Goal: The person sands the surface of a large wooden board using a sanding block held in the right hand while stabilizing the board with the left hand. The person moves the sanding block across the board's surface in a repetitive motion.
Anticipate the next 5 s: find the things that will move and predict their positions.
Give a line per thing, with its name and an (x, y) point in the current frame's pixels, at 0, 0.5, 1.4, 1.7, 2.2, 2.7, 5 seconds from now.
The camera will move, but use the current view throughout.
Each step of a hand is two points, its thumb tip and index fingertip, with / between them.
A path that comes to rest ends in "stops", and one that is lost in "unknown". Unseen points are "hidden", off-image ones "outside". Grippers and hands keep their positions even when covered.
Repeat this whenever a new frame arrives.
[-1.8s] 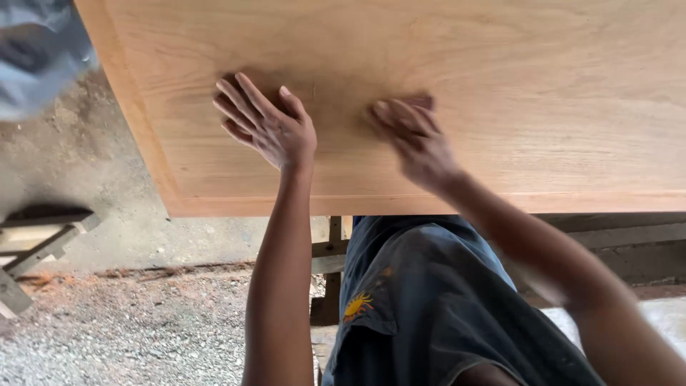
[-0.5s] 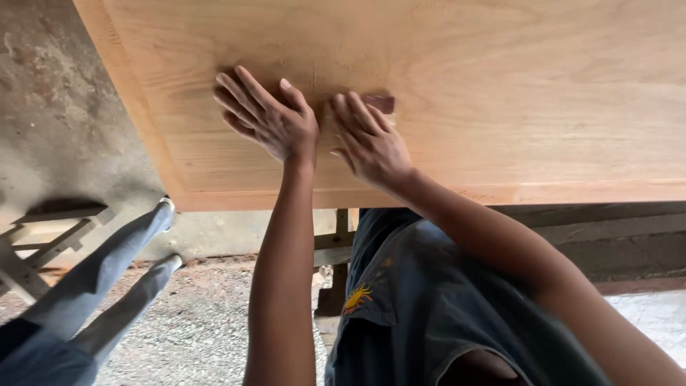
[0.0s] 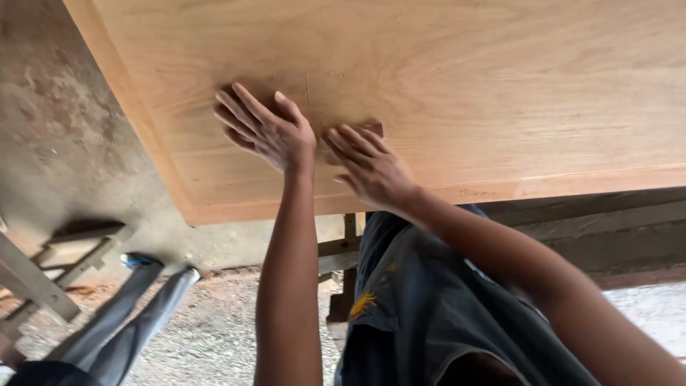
sanding block with reddish-brown sandpaper: (359, 138) (372, 151) (378, 139) (350, 158) (438, 149) (347, 205) (336, 140)
left hand: (276, 99)/(234, 89) (278, 97)/(237, 86) (313, 112)/(286, 90) (381, 176)/(387, 154) (456, 189)/(470, 150) (372, 222)/(367, 196) (381, 164)/(387, 138)
right hand: (345, 173)/(334, 147) (356, 183)/(348, 148) unknown

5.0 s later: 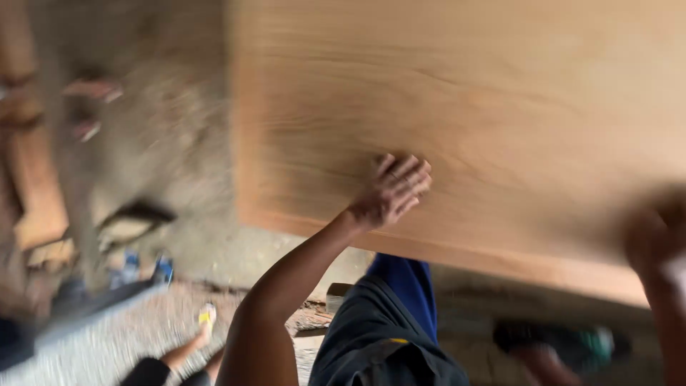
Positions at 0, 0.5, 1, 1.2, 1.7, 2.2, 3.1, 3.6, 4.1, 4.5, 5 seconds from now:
sanding block with reddish-brown sandpaper: (394, 172) (434, 156) (448, 156) (492, 153) (485, 157) (439, 126) (425, 142) (402, 150) (396, 135) (417, 126) (421, 142)
left hand: (427, 203)/(439, 181) (458, 193)/(462, 167) (474, 194)/(476, 167) (505, 193)/(516, 165) (503, 184)/(515, 159) (464, 152)/(468, 125) (439, 163)/(448, 147) (418, 164)/(426, 152) (420, 156)/(426, 138) (431, 143)/(444, 132) (432, 154)/(448, 150)
right hand: (624, 199)/(637, 181) (670, 214)/outside unknown

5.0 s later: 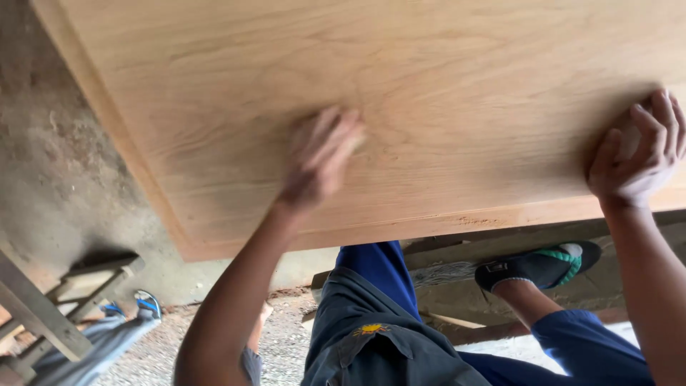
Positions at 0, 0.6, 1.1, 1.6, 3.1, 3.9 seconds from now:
sanding block with reddish-brown sandpaper: (330, 133) (335, 139) (361, 100) (395, 92) (312, 129) (324, 162)
left hand: (348, 143)/(364, 132) (382, 151)/(383, 134) (406, 128)/(399, 101) (444, 129)/(431, 93) (212, 105)/(176, 88) (216, 105)/(182, 85)
right hand: (618, 132)/(633, 116) (628, 127)/(641, 109) (623, 129)/(637, 113) (626, 130)/(639, 114) (295, 162)/(295, 128) (317, 184)/(318, 152)

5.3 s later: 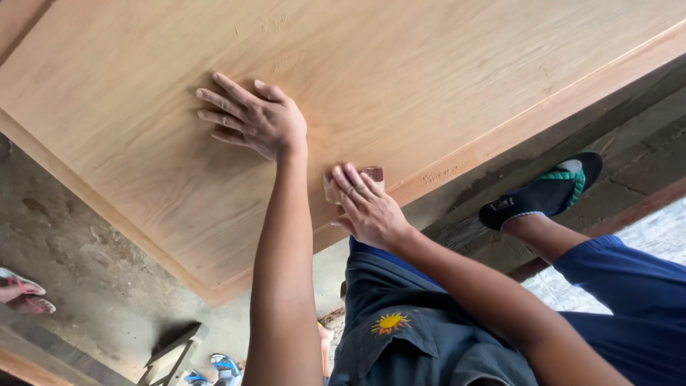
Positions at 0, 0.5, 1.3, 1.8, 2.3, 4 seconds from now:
sanding block with reddish-brown sandpaper: (355, 184) (366, 188) (435, 167) (396, 196) (403, 191) (459, 166)
right hand: (340, 208)/(342, 170) (373, 201)/(353, 180) (458, 173)/(444, 148) (406, 208)/(390, 188) (410, 202)/(392, 180) (460, 178)/(447, 155)

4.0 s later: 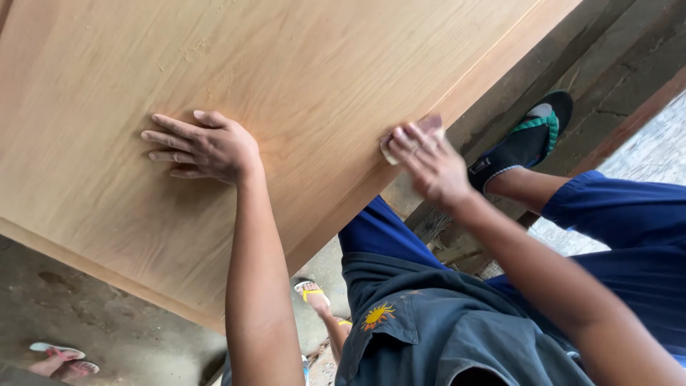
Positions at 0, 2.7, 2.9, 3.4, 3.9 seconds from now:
sanding block with reddish-brown sandpaper: (414, 139) (427, 102) (472, 54) (400, 118) (371, 141)
right hand: (418, 151)/(399, 131) (436, 120)/(408, 98) (450, 77)/(439, 57) (387, 133)/(375, 116) (385, 148)/(362, 134)

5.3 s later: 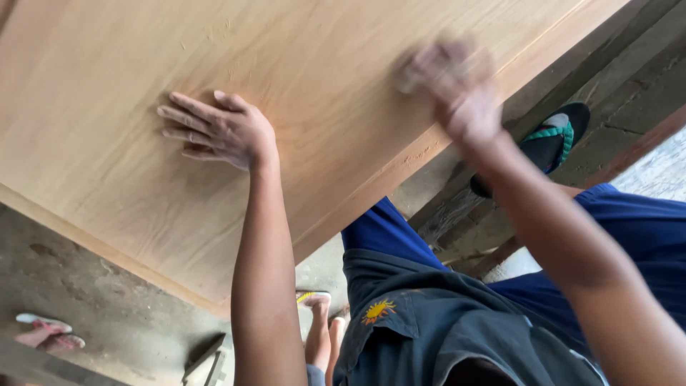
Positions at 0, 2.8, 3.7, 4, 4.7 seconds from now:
sanding block with reddish-brown sandpaper: (434, 66) hidden outside (485, 94) (516, 72)
left hand: (219, 96)/(173, 96) (234, 81)/(196, 79) (592, 34)/outside (493, 109)/(483, 90) (529, 88)/(525, 65)
right hand: (428, 88)/(411, 67) (514, 7)/outside outside outside outside

